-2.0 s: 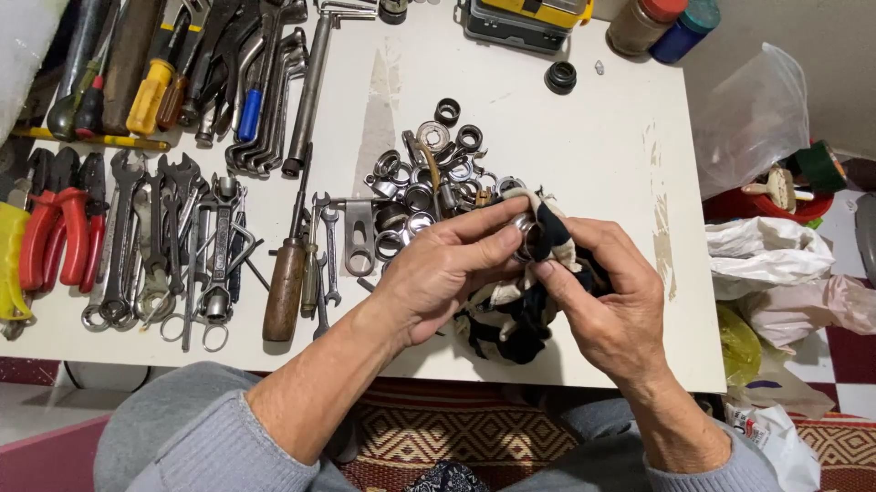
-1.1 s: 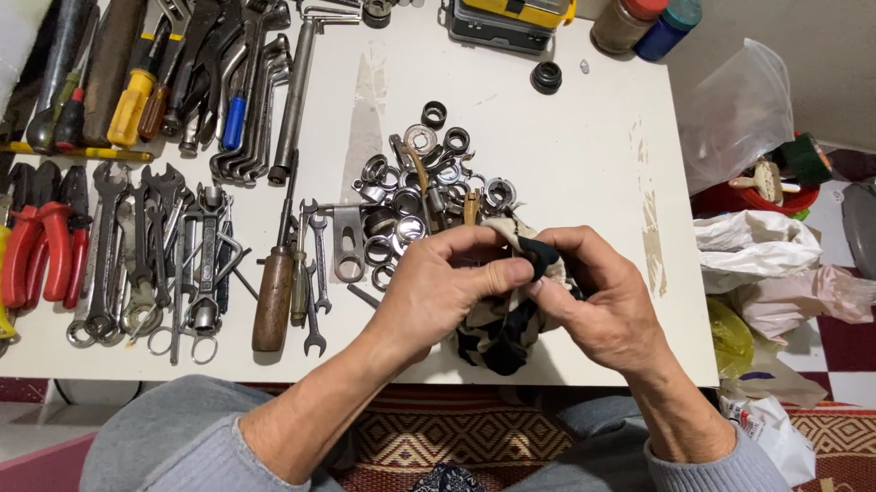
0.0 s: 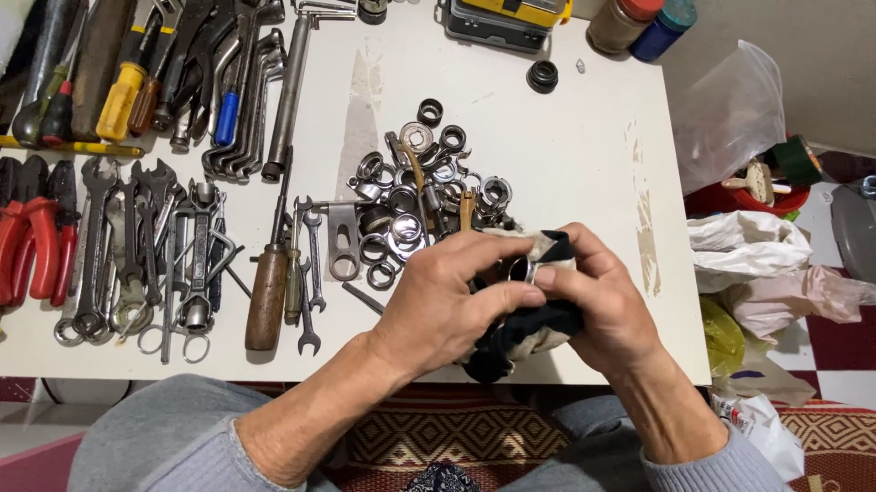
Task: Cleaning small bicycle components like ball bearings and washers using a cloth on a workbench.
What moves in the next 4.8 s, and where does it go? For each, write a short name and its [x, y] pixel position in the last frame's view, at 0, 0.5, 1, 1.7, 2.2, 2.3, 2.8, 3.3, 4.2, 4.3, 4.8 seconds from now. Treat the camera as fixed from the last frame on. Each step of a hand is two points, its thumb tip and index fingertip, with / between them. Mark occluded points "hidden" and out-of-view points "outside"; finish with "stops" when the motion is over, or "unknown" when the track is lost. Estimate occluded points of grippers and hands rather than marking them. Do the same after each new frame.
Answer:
black and cream striped cloth: [527, 325] [521, 299] [513, 307] [518, 310] [516, 309] [520, 307] [519, 307] [519, 307] [498, 317] stops
shiny silver bearing cup: [521, 271] [498, 254] [493, 252] [498, 259] [495, 254] [500, 254] [499, 255] [502, 246] [489, 251] stops
left hand: [536, 298]/[531, 245] [484, 235]/[493, 230] [505, 274]/[506, 237] [504, 279]/[505, 257] [492, 270]/[495, 240] [498, 270]/[496, 240] [500, 269]/[499, 241] [504, 265]/[507, 226] [476, 221]/[484, 234] [476, 221]/[485, 238] [480, 225]/[483, 249]
right hand: [543, 269]/[546, 250] [564, 244]/[566, 229] [527, 259]/[524, 242] [527, 253]/[520, 234] [514, 259]/[514, 245] [524, 247]/[520, 238] [520, 252]/[520, 246] [534, 243]/[530, 238] [515, 259]/[514, 240] [521, 257]/[521, 240] [513, 261]/[516, 239]

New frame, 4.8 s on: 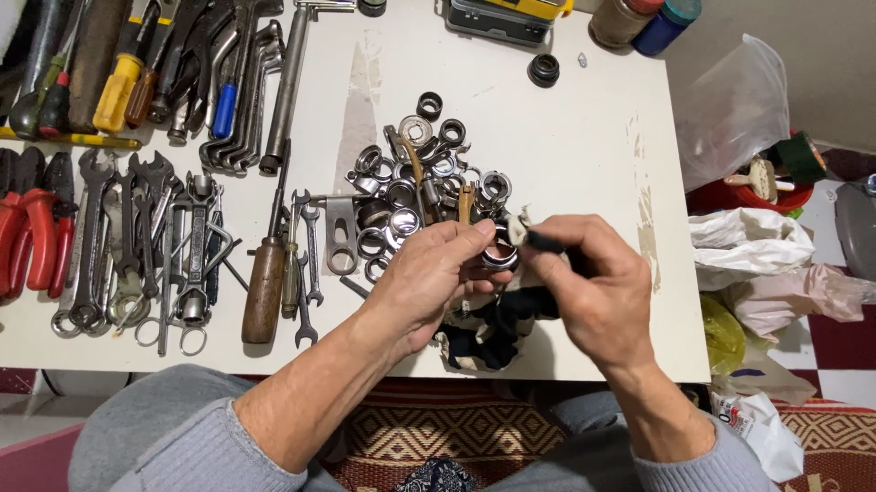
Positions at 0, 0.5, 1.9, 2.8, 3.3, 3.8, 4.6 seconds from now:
black and cream striped cloth: [506, 312] [506, 304] [503, 306] [506, 311] [514, 321] [508, 319] [525, 319]
shiny silver bearing cup: [500, 249] [498, 238] [492, 247] [500, 260] [513, 271] [525, 265] [540, 269]
left hand: [486, 221]/[489, 245] [495, 223]/[486, 234] [487, 231]/[488, 211] [497, 229]/[505, 253] [523, 246]/[506, 273] [517, 249]/[518, 259] [529, 274]/[520, 257]
right hand: [520, 258]/[523, 236] [524, 258]/[528, 230] [521, 264]/[512, 247] [518, 260]/[518, 237] [526, 264]/[518, 245] [538, 262]/[526, 237] [546, 266]/[540, 247]

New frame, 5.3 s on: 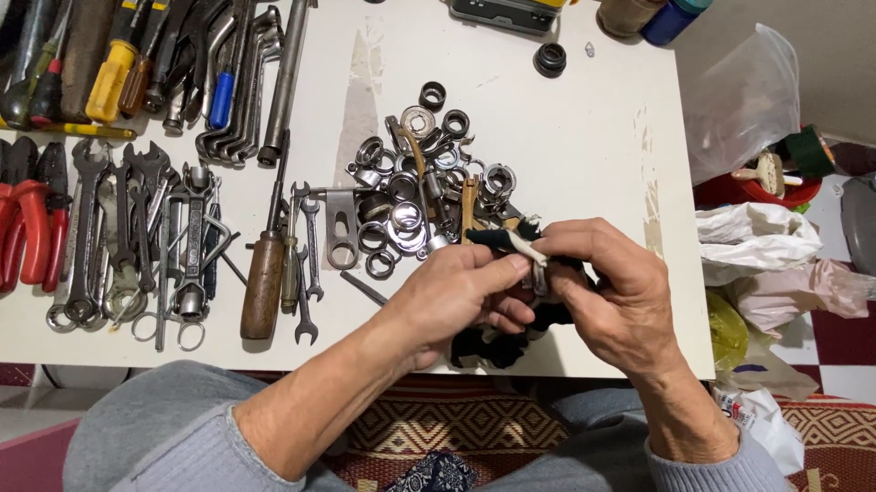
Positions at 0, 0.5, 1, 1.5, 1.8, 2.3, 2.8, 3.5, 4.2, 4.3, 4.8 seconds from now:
black and cream striped cloth: [520, 312] [544, 316] [513, 321] [544, 312] [534, 294] [519, 306] [526, 297] [525, 303] [522, 306] [531, 304] [533, 307]
shiny silver bearing cup: [537, 275] [544, 268] [538, 275] [549, 264] [517, 235] [521, 239] [519, 239] [512, 244] [504, 256] [510, 255] [512, 255]
left hand: [520, 256]/[518, 283] [540, 284]/[540, 249] [529, 255]/[523, 266] [545, 282]/[546, 246] [502, 225]/[514, 225] [502, 227]/[520, 227] [510, 230]/[509, 217] [511, 259]/[519, 230] [505, 266]/[514, 244] [514, 267]/[517, 244] [511, 269]/[514, 247]
right hand: [547, 267]/[536, 251] [547, 258]/[543, 240] [550, 261]/[542, 244] [556, 250]/[555, 234] [580, 232]/[578, 214] [545, 256]/[550, 209] [565, 253]/[571, 226] [528, 259]/[541, 235] [519, 254]/[526, 242] [537, 246]/[542, 238] [536, 250]/[534, 244]

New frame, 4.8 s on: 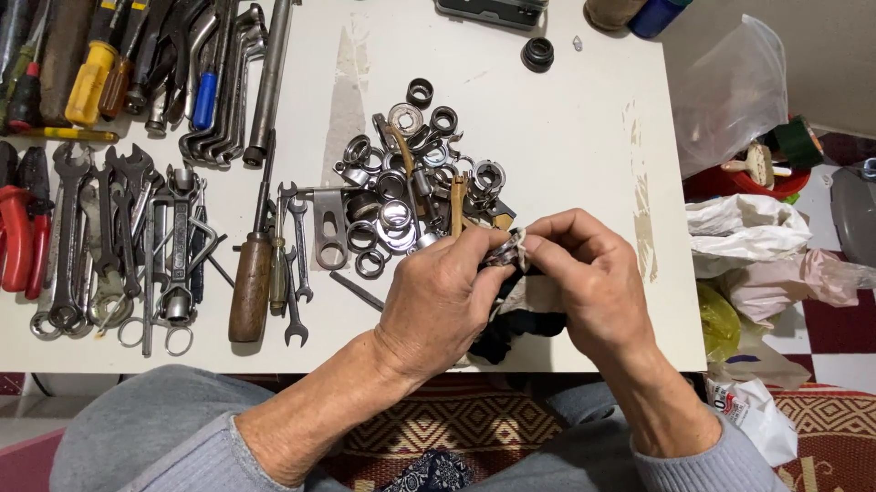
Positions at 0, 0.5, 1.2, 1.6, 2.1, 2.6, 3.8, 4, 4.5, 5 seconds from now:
black and cream striped cloth: [526, 303] [524, 303] [506, 313] [512, 315] [523, 307] [510, 316] [533, 230] stops
shiny silver bearing cup: [504, 251] [507, 247] [501, 249] [506, 246] [511, 249] [508, 254] [493, 234] [493, 233] [538, 101] [524, 49]
left hand: [503, 266]/[505, 243] [506, 265]/[506, 242] [493, 262]/[508, 232] [500, 264]/[510, 227] [511, 264]/[520, 226] [500, 269]/[510, 233] [515, 243]/[493, 220] [507, 250]/[493, 221] [506, 215]/[490, 194] [515, 224]/[517, 219]
right hand: [528, 246]/[526, 239] [531, 241]/[523, 232] [512, 253]/[507, 247] [525, 251]/[520, 249] [535, 242]/[526, 246] [522, 253]/[517, 249] [495, 272]/[500, 211] [505, 275]/[504, 207] [531, 119]/[541, 92] [515, 59]/[535, 61]

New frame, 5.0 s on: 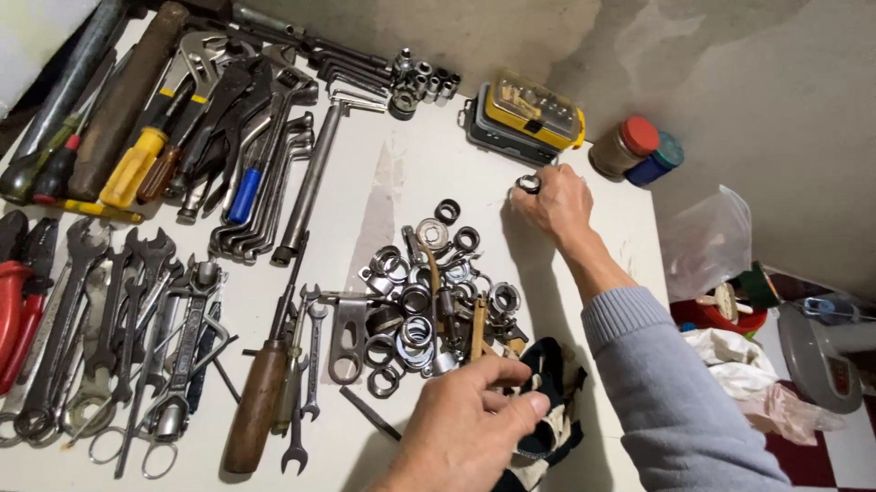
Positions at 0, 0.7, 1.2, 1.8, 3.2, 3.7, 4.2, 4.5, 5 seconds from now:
black and cream striped cloth: [550, 417] [550, 417] [550, 417] [550, 417] [550, 417] [550, 417] [516, 459] [526, 461] [515, 455]
dark threaded bearing cup: [448, 210] [448, 210] [451, 206] [511, 277] [565, 452] [548, 429] [551, 439] stops
left hand: [530, 407]/[528, 387] [547, 432]/[535, 408] [545, 443]/[535, 414] [525, 399]/[500, 344] [558, 473]/[562, 407] [547, 458]/[534, 376] [543, 466]/[541, 380] [536, 466]/[540, 383] [532, 467]/[538, 379]
right hand: [519, 193]/[537, 195] [480, 187]/[489, 169] [450, 223]/[441, 196] [528, 290]/[510, 247] [574, 458]/[559, 374] [591, 437]/[575, 375] [537, 435]/[542, 425] [569, 411]/[561, 408] [532, 443]/[527, 436]

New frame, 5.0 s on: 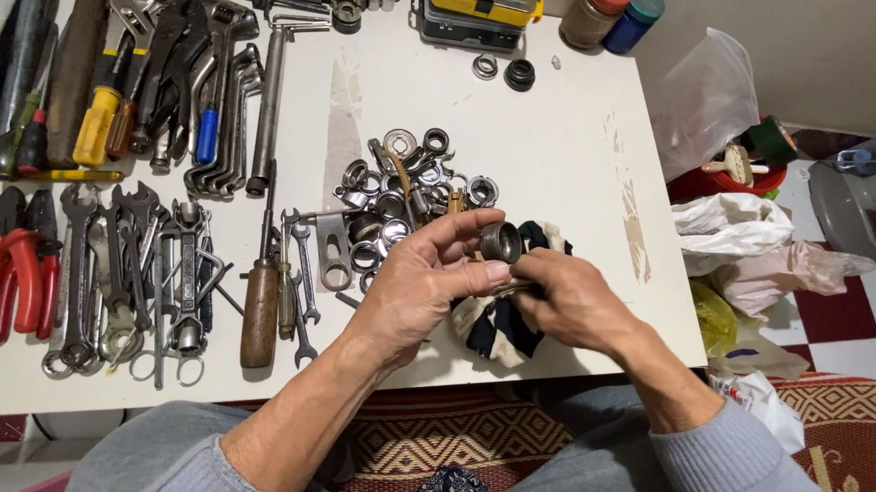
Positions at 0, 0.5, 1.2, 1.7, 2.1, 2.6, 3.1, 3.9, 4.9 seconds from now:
black and cream striped cloth: [509, 312] [576, 266] [580, 261] [531, 294] [532, 302] [532, 302] [558, 292] [570, 269] [570, 269]
dark threaded bearing cup: [500, 243] [507, 249] [510, 252] [505, 267] [506, 274] [509, 275] [507, 266] [526, 289] [679, 338]
dirty dark patterned rag: hidden hidden hidden hidden hidden hidden hidden [806, 421] [733, 445]
left hand: [494, 277]/[499, 216] [511, 281]/[510, 229] [514, 280]/[512, 235] [512, 286]/[511, 238] [510, 294]/[518, 253] [503, 305]/[505, 256] [495, 259]/[513, 250] [514, 277]/[528, 302] [669, 324]/[673, 348]
right hand: [521, 297]/[517, 292] [615, 248]/[613, 228] [619, 256]/[620, 235] [547, 284]/[531, 250] [542, 269]/[535, 251] [531, 275]/[529, 261] [562, 248]/[568, 235] outside [743, 485]/[744, 490]

